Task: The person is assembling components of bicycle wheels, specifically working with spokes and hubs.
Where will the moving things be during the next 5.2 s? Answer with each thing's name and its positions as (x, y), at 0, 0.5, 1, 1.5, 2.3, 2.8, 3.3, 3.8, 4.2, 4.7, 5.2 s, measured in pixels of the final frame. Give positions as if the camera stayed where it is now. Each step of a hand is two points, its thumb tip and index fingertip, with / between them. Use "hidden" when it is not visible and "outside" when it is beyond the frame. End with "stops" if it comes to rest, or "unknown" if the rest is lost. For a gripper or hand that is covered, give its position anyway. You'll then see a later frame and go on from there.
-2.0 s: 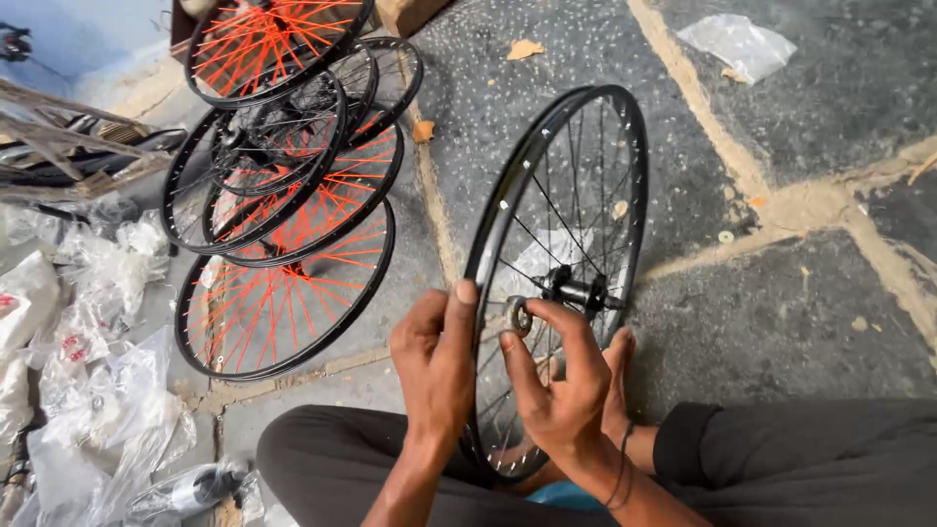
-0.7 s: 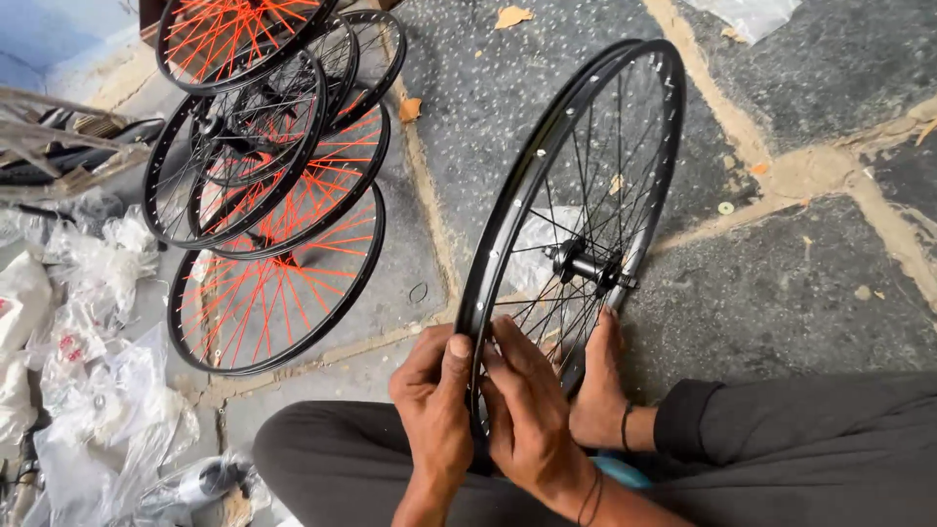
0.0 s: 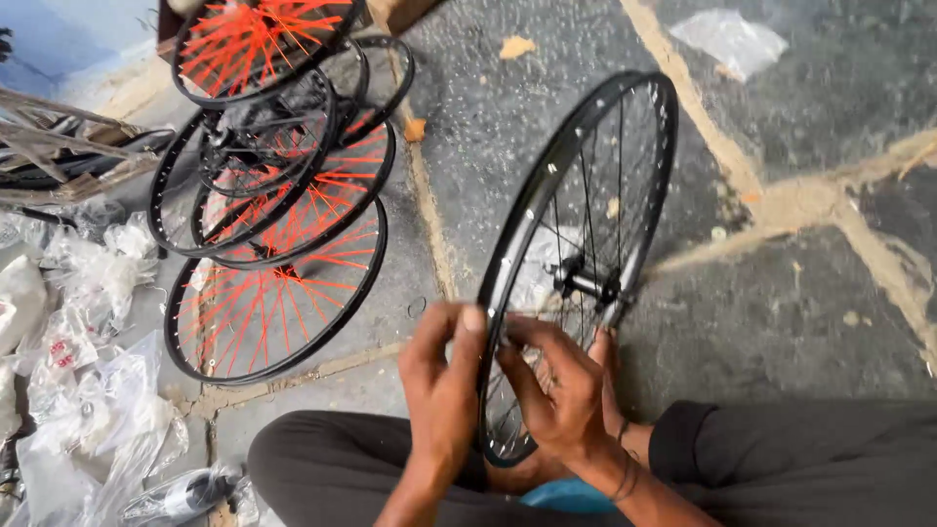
black-spoked bicycle wheel: (580, 278) (565, 276) (577, 275) (568, 274) (560, 260) (559, 263) (558, 266) (587, 264) (586, 276) (588, 274) (597, 268)
round metal spoke wrench: (507, 337) (485, 344) (515, 340) (487, 323) (478, 327) (448, 327) (475, 328) (532, 310) (527, 317) (503, 333) (522, 324)
left hand: (475, 314)/(485, 327) (451, 338)/(465, 353) (458, 321)/(467, 354) (453, 336)/(454, 341) (426, 341)/(438, 333) unknown
right hand: (507, 354)/(510, 327) (487, 376)/(465, 333) (496, 362)/(507, 342) (478, 343)/(469, 326) (474, 351)/(486, 328) (457, 341)/(458, 323) (467, 352)/(473, 333) (530, 334)/(543, 302) (527, 336)/(536, 314) (517, 375)/(490, 316) (511, 337)/(537, 331)

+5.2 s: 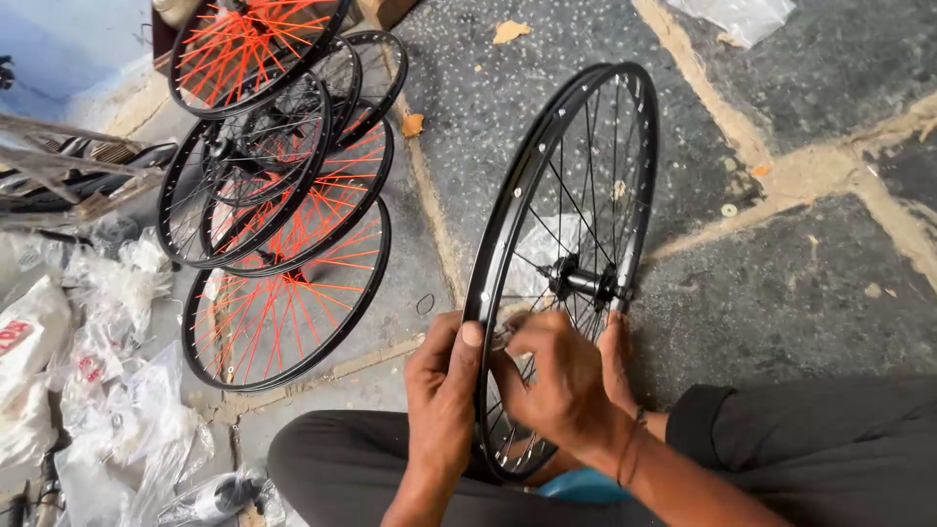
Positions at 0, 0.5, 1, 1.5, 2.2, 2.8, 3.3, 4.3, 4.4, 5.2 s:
black-spoked bicycle wheel: (574, 278) (570, 278) (570, 270) (575, 273) (568, 268) (576, 273) (577, 269) (564, 282) (566, 273) (555, 279)
round metal spoke wrench: (502, 337) (505, 328) (495, 341) (474, 363) (504, 316) (490, 324) (498, 326) (485, 324) (509, 316) (464, 325)
left hand: (474, 330)/(486, 339) (470, 326)/(480, 349) (460, 348)/(457, 383) (450, 363)/(457, 357) (458, 320)/(460, 356) (460, 313)/(478, 329) (462, 313)/(472, 326) (455, 280)/(449, 322) (458, 273)/(449, 329) (429, 333)/(435, 333)
right hand: (493, 349)/(516, 343) (492, 348)/(510, 316) (498, 364)/(495, 327) (495, 369)/(489, 364) (511, 350)/(504, 310) (493, 339)/(494, 293) (504, 352)/(490, 298) (482, 334)/(489, 318) (507, 323)/(509, 318) (453, 339)/(466, 320)

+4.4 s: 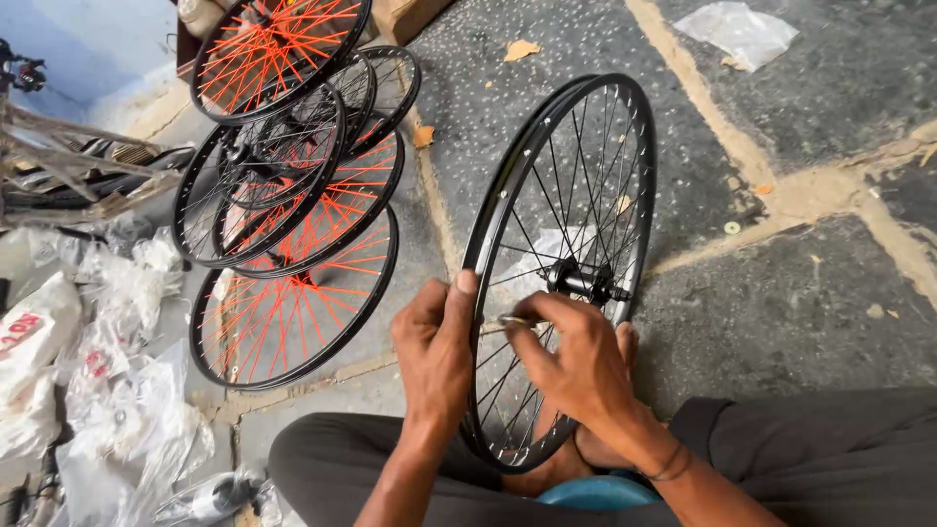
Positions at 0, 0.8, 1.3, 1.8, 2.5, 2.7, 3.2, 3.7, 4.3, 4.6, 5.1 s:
round metal spoke wrench: (515, 321) (471, 328) (471, 332) (469, 339) (470, 333) (478, 331) (490, 343) (481, 344) (524, 318) (479, 352) (484, 357)
left hand: (465, 277)/(456, 332) (437, 337)/(443, 337) (436, 335)/(438, 327) (444, 340)/(457, 341) (440, 332)/(449, 339) (448, 329)/(460, 340) (449, 341)/(458, 362) (451, 335)/(463, 338) (466, 314)/(452, 359) (449, 357)/(447, 360) (453, 359)/(467, 365)
right hand: (513, 327)/(516, 322) (460, 343)/(473, 323) (481, 363)/(468, 315) (461, 375)/(468, 343) (478, 341)/(478, 326) (466, 365)/(475, 339) (502, 379)/(485, 328) (498, 339)/(500, 335) (521, 341)/(539, 309) (489, 387)/(464, 344) (485, 392)/(490, 358)

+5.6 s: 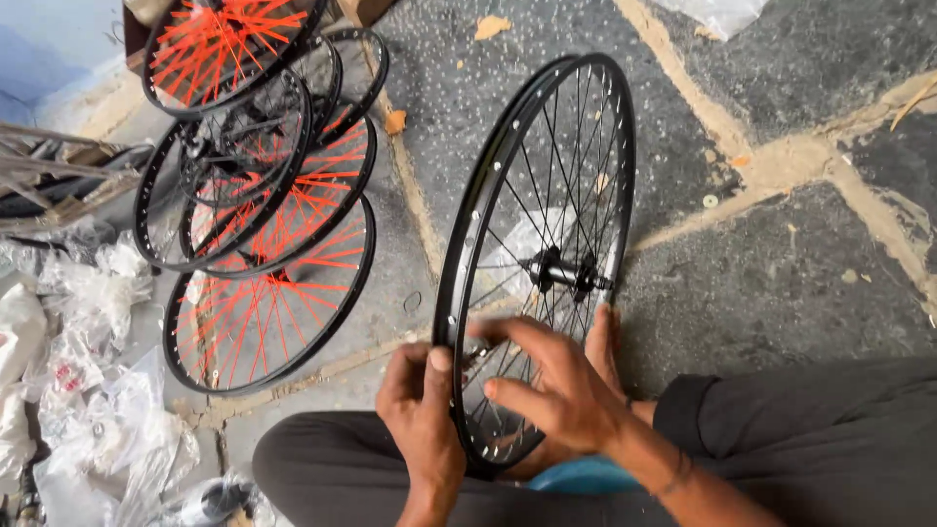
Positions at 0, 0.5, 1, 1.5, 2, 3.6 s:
black-spoked bicycle wheel: (550, 269) (555, 272) (559, 262) (557, 281) (547, 283) (548, 236)
round metal spoke wrench: (476, 356) (473, 354) (482, 347) (474, 358) (450, 327) (429, 269)
left hand: (437, 351)/(445, 366) (439, 352)/(464, 362) (445, 343)/(467, 351) (424, 332)/(441, 358) (417, 324)/(424, 322) (448, 289)/(436, 292)
right hand: (491, 385)/(474, 332) (474, 397)/(482, 358) (482, 388)/(485, 352) (475, 377)/(482, 354) (465, 360)/(442, 302) (449, 303)/(467, 290)

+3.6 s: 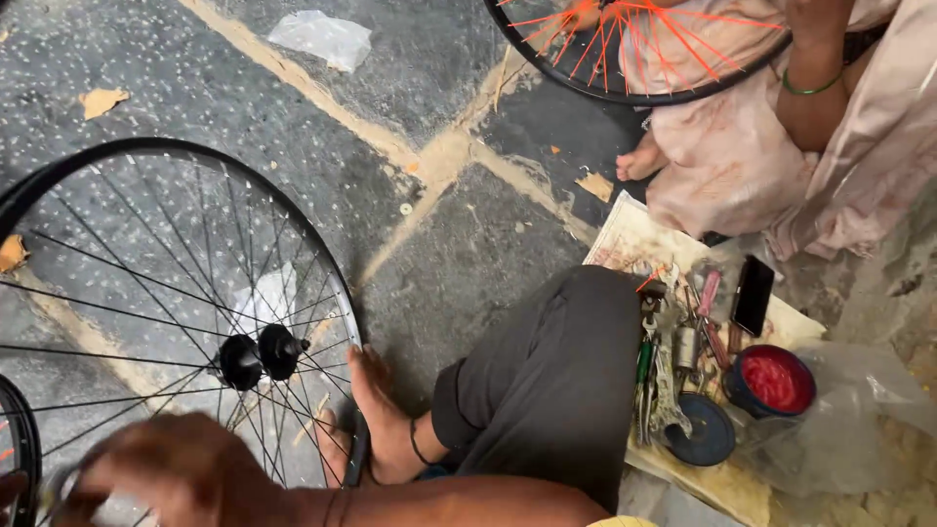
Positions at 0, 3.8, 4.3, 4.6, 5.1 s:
black-spoked bicycle wheel: (252, 357) hidden hidden hidden (242, 424)
round metal spoke wrench: (66, 486) (205, 463) (183, 479) (168, 490) (137, 512)
right hand: (117, 511)/(145, 477) (234, 488)/(234, 467) outside/(134, 478) outside (171, 526)/(158, 475)

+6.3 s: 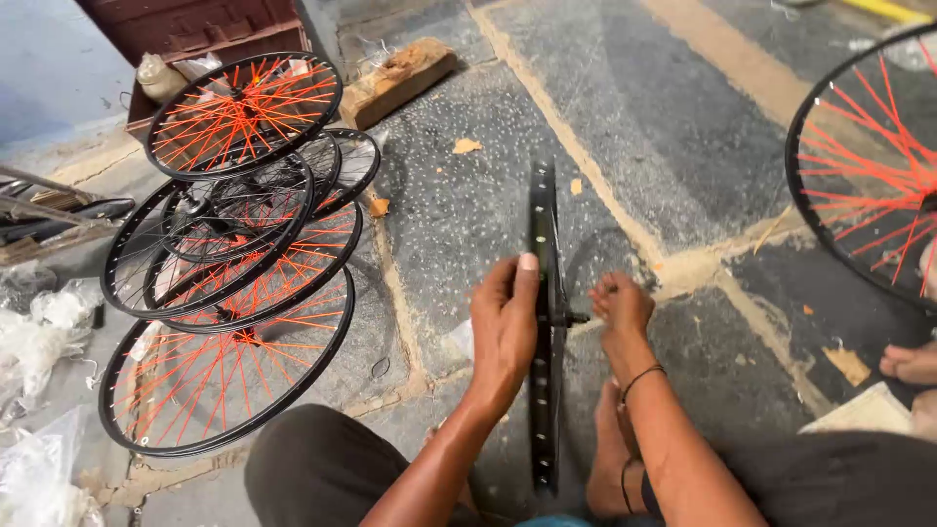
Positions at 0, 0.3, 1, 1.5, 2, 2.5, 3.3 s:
black-spoked bicycle wheel: (546, 319) (576, 323) (552, 342) (546, 339) (543, 338) (537, 336) (512, 258)
round metal spoke wrench: hidden hidden (594, 311) (589, 300) (587, 299) (580, 299) (599, 275)
left hand: (520, 263)/(530, 285) (555, 357)/(527, 308) (507, 347)/(506, 352) (493, 333)/(500, 339) (491, 336)/(498, 345) (488, 332)/(497, 341) (516, 231)/(474, 210)
right hand: (619, 276)/(610, 278) (646, 309)/(616, 302) (598, 297)/(577, 295) (599, 285)/(586, 287) (595, 283)/(582, 284) (587, 278)/(574, 282) (605, 260)/(598, 268)

